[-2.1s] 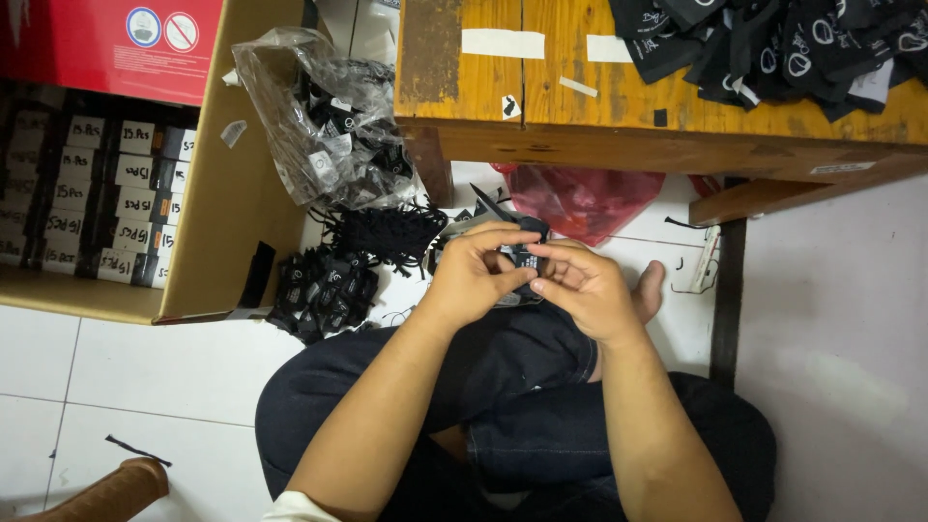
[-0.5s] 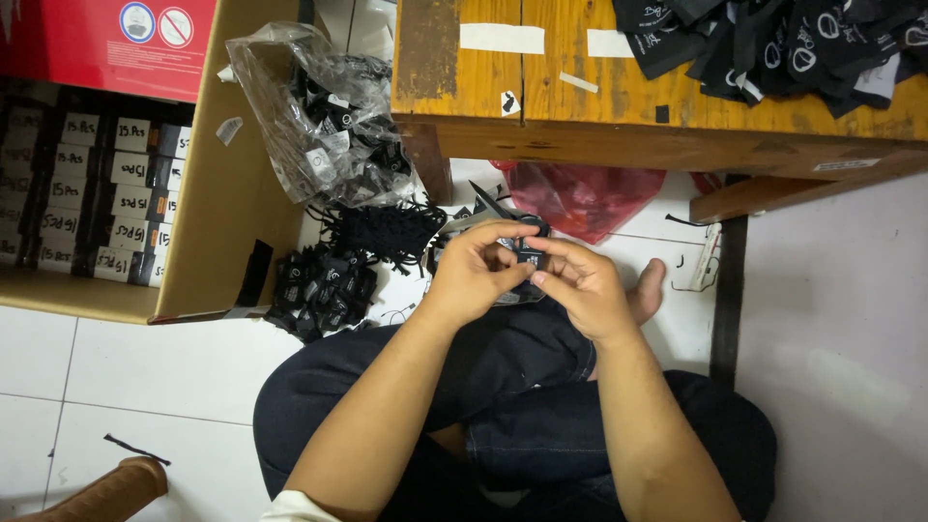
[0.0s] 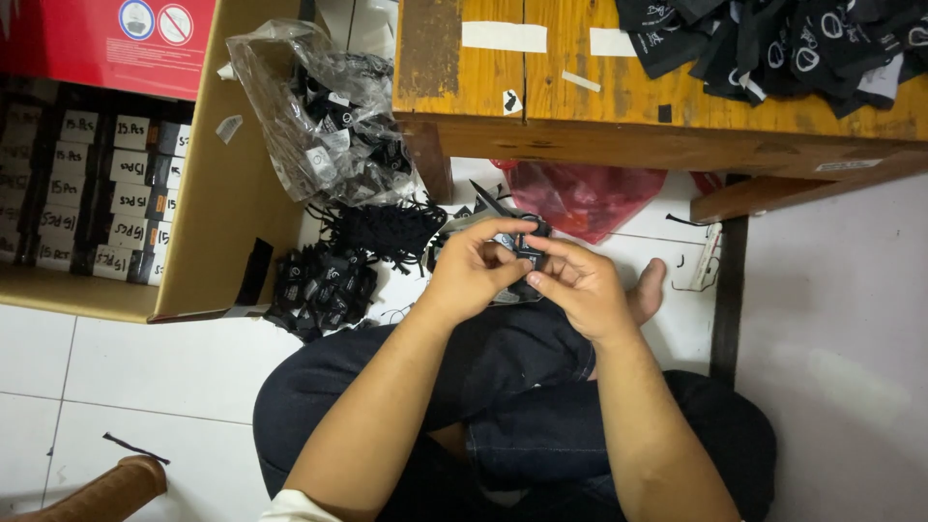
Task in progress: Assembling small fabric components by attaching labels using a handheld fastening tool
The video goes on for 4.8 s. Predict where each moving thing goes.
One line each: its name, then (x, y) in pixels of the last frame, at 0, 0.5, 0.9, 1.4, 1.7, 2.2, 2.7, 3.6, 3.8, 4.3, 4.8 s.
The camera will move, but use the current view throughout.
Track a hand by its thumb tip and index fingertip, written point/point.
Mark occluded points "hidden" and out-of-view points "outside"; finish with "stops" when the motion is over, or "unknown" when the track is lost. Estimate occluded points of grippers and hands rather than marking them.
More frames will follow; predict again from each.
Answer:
black fabric label with white logo: (529, 261) (530, 265) (537, 262) (541, 258) (541, 258) (539, 256) (539, 256) (543, 254) (547, 251) (541, 255) (540, 255)
short black string: hidden hidden hidden hidden hidden hidden hidden (448, 217) (453, 218) (442, 209) (427, 206)
left hand: (526, 266)/(530, 227) (493, 239)/(495, 217) (519, 278)/(529, 253) (410, 221)/(419, 217) (433, 249)/(424, 230) (432, 245)/(416, 213) (402, 230)/(408, 227) (450, 217)/(455, 212) (454, 219)/(460, 213) (428, 219)/(429, 210) (419, 214)/(422, 203)
right hand: (535, 281)/(536, 240) (534, 278)/(532, 238) (536, 275)/(536, 235) (541, 274)/(544, 233) (543, 272)/(545, 232) (540, 274)/(542, 233) (541, 272)/(542, 234) (542, 269)/(547, 228) (548, 268)/(553, 228) (542, 269)/(545, 229) (543, 271)/(547, 233)

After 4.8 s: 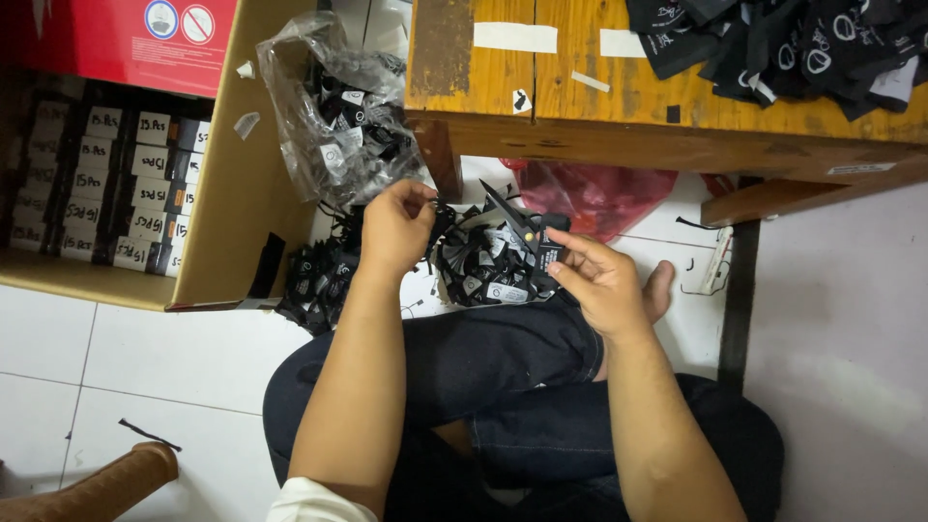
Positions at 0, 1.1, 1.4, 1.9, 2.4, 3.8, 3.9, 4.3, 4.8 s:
black fabric label with white logo: (550, 255) (547, 260) (539, 265) (544, 261) (543, 261) (541, 251) (541, 250) (540, 247) (535, 241)
short black string: (438, 204) (451, 209) (511, 244) (535, 257) (536, 256) (555, 253) (555, 252) (567, 242) (560, 237)
left hand: (431, 212)/(433, 202) (454, 225)/(453, 206) (500, 253)/(506, 241) (533, 269)/(530, 254) (534, 270)/(532, 252) (531, 270)/(540, 256) (531, 270)/(540, 254) (535, 269)/(543, 252) (536, 260)/(540, 243)
right hand: (553, 271)/(557, 233) (551, 276)/(555, 239) (543, 283)/(545, 245) (541, 281)/(544, 243) (542, 280)/(544, 241) (560, 254)/(566, 236) (561, 252)/(569, 231) (549, 258)/(578, 208) (541, 264)/(573, 208)

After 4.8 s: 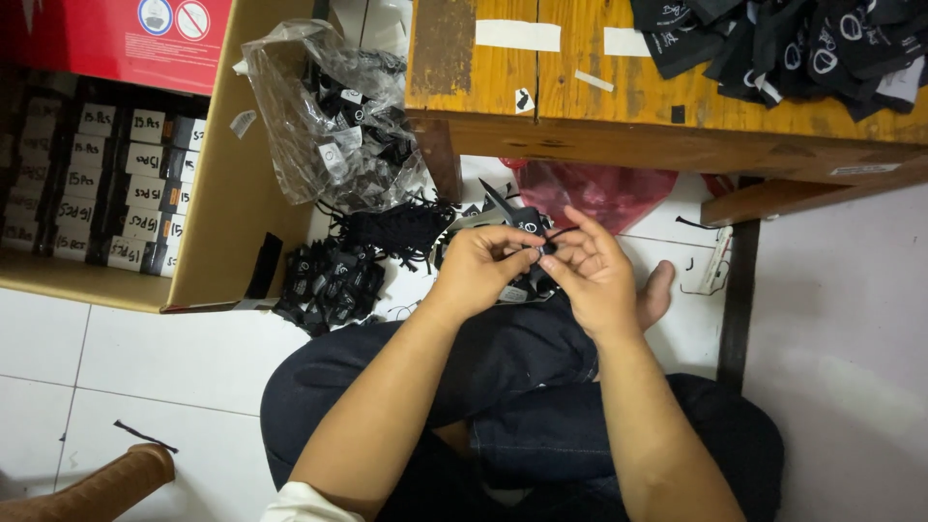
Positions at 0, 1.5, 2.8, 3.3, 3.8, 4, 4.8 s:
black fabric label with white logo: (534, 241) (537, 251) (538, 239) (538, 251) (533, 258) (536, 257) (545, 257)
short black string: (558, 236) (567, 222) (580, 231) (557, 260) (553, 265) stops
left hand: (534, 260)/(538, 243) (513, 288)/(535, 254) (538, 258)/(538, 239) (537, 254)/(532, 241) (535, 274)/(531, 259) stops
right hand: (539, 264)/(571, 207) (548, 271)/(561, 221) (565, 250)/(569, 237) (555, 252)/(556, 253) (548, 260)/(543, 258) (548, 256)/(552, 252) (557, 258)/(545, 260)

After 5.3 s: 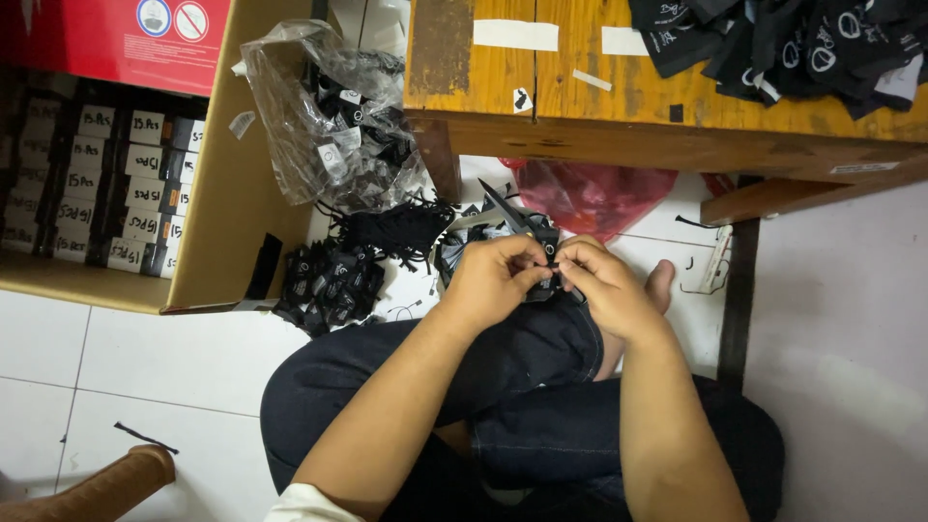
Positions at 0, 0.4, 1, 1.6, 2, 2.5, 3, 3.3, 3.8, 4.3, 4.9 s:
black fabric label with white logo: (550, 257) (554, 258) (544, 255) (556, 237) (558, 237) (556, 237) (547, 284) (543, 287) (560, 278) (551, 266) (548, 240)
left hand: (542, 278)/(542, 266) (546, 281)/(549, 268) (540, 268)/(540, 249) (545, 271)/(534, 241) (550, 267)/(546, 230) (549, 268)/(550, 239) (535, 276)/(539, 262) (533, 278)/(537, 265) (554, 297)/(551, 277) (549, 274)/(547, 272) (562, 267)/(549, 246)
right hand: (560, 265)/(554, 276) (564, 265)/(564, 282) (550, 277)/(552, 257) (558, 271)/(565, 248) (558, 268)/(562, 249) (557, 271)/(561, 250) (557, 298)/(552, 273) (556, 299)/(548, 269) (561, 283)/(564, 255) (558, 278)/(562, 260) (556, 258)/(568, 246)

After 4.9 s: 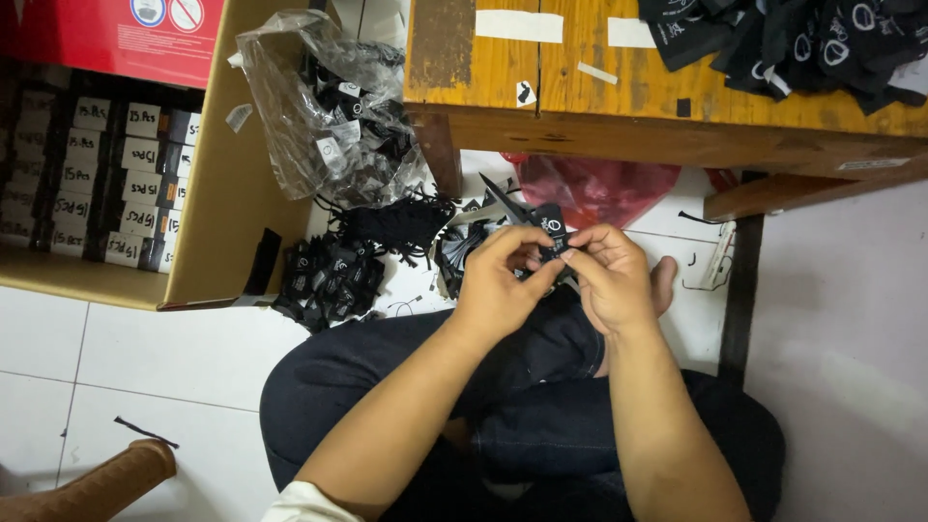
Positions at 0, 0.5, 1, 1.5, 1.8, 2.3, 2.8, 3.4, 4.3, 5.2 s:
left hand: (566, 263)/(553, 241) (547, 269)/(551, 236) (548, 271)/(555, 235) (547, 273)/(553, 244) (565, 277)/(552, 228) (555, 263)/(552, 224) (553, 269)/(558, 234) (552, 259)/(553, 249) stops
right hand: (561, 253)/(573, 241) (559, 257)/(564, 247) (567, 259)/(563, 258) (559, 267)/(556, 261) (567, 250)/(564, 242) (570, 260)/(567, 248) (563, 260)/(561, 248) (565, 268)/(563, 242) (569, 279)/(563, 251) (563, 263)/(563, 250)

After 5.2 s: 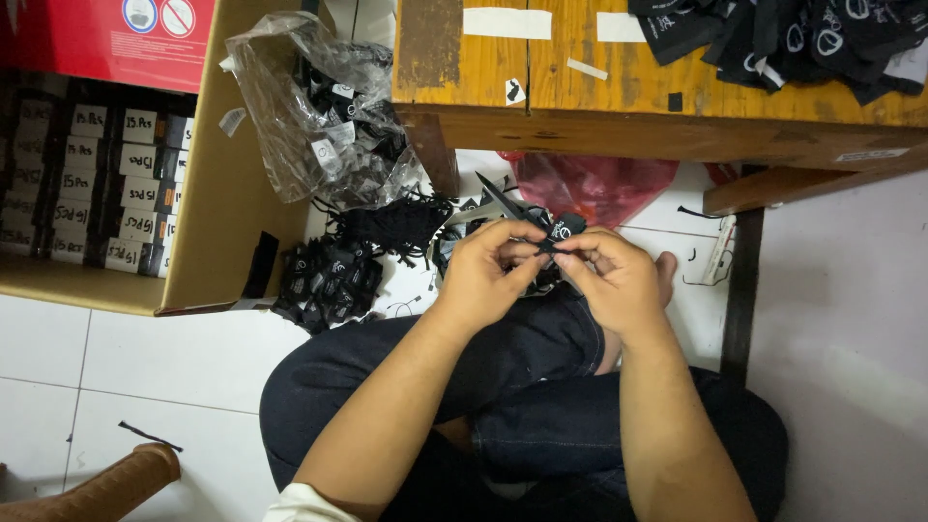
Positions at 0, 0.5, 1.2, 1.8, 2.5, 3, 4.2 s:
left hand: (539, 257)/(542, 236) (537, 254)/(544, 238) (525, 252)/(534, 235) (534, 255)/(545, 237) (533, 250)/(544, 238) (549, 256)/(557, 250) (535, 253)/(529, 251)
right hand: (557, 261)/(557, 248) (555, 248)/(559, 242) (539, 260)/(531, 261) (552, 242)/(555, 243) (556, 248)/(557, 241) (562, 254)/(554, 247) (568, 247)/(571, 250)

